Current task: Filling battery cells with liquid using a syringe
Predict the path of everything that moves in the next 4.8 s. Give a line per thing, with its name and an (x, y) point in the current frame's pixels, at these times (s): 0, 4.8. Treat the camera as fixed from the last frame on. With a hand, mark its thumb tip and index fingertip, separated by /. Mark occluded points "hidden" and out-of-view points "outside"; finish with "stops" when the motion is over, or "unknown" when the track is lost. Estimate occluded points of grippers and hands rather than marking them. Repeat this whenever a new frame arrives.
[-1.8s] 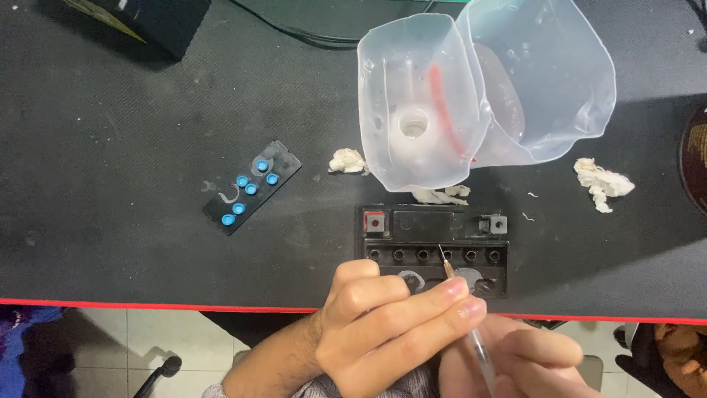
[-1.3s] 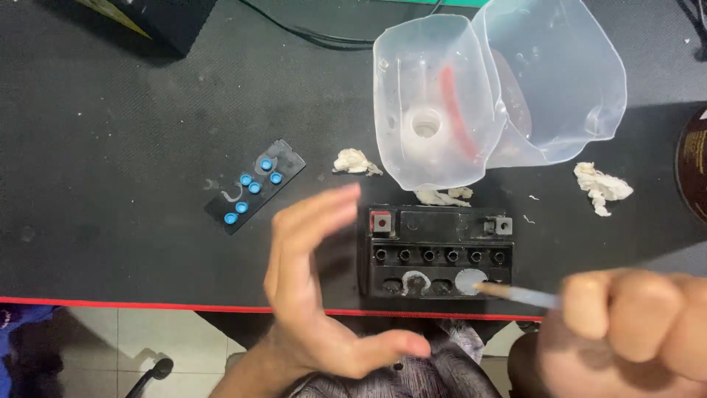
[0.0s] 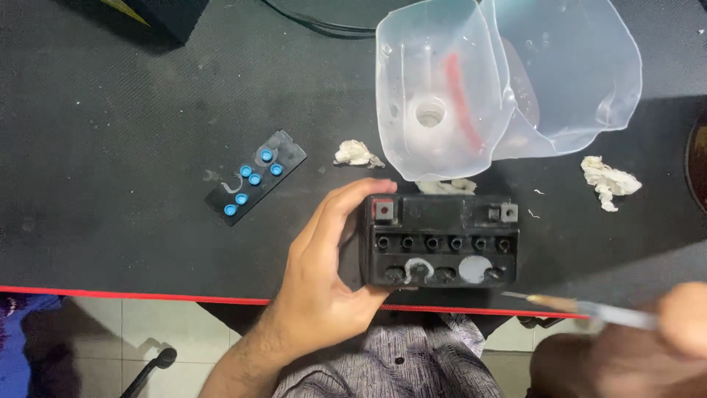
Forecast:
clear plastic syringe with needle: (635, 318) (623, 0)
left hand: (409, 264)/(384, 186) (587, 18)/(570, 11)

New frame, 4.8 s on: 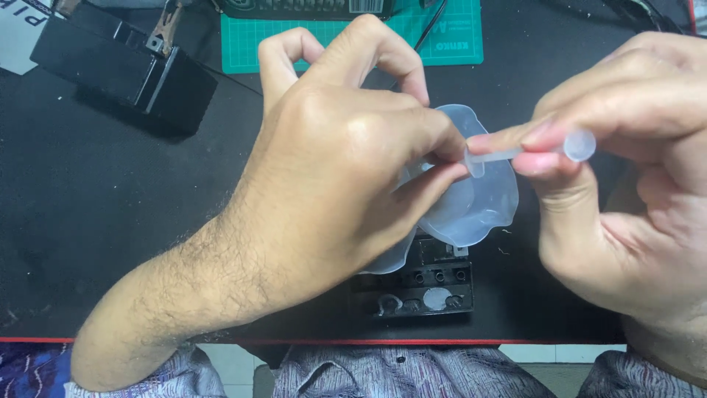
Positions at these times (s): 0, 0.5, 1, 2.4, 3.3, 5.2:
clear plastic syringe with needle: (486, 160) (497, 154) (503, 163) (500, 163) (504, 168) hidden
left hand: (469, 165)/(449, 170) (467, 163)/(457, 165) (473, 166)/(460, 173) (478, 179)/(469, 175) (459, 151)/(458, 173) (355, 381)/(294, 329)

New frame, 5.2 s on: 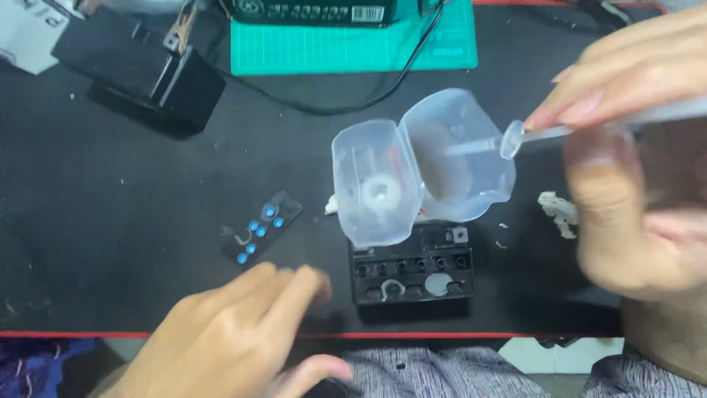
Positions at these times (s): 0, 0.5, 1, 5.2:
left hand: (357, 357)/(299, 307) (372, 328)/(345, 225) (378, 334)/(347, 232) (509, 268)/(463, 210)

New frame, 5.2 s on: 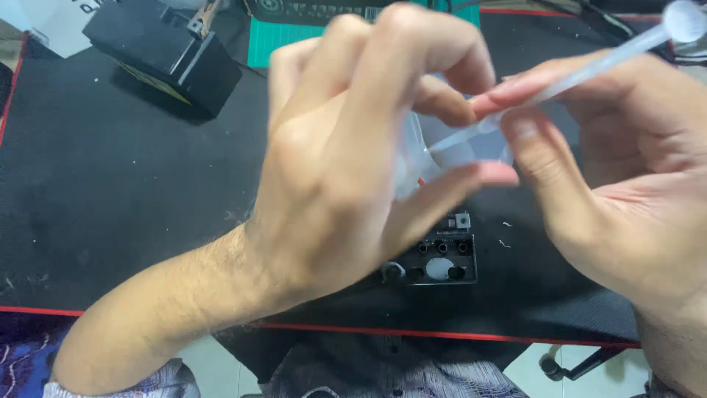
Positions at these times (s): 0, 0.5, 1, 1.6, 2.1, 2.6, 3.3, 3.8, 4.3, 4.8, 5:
clear plastic syringe with needle: hidden (562, 108) (630, 233) (520, 303) (490, 286) (520, 304) (520, 345) (489, 329) (493, 326) (458, 316) (454, 312)
left hand: (525, 159)/(479, 112) (379, 338)/(356, 296) (385, 315)/(352, 203) (377, 297)/(378, 219) (375, 290)/(375, 216) (370, 305)/(374, 208) stops

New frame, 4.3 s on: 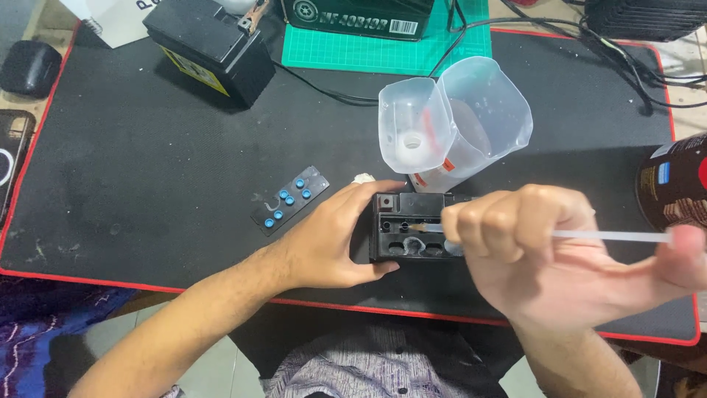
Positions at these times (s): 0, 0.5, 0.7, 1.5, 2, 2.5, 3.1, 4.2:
clear plastic syringe with needle: (536, 232) (504, 231) (500, 230) (573, 228) (587, 231) (580, 225) (597, 227) (582, 231)
right hand: (692, 241)/(549, 252) (613, 230)/(514, 256) (602, 236)/(519, 250) (697, 234)/(599, 240) outside/(623, 242) (685, 235)/(624, 237) outside/(651, 238) (687, 262)/(658, 267)

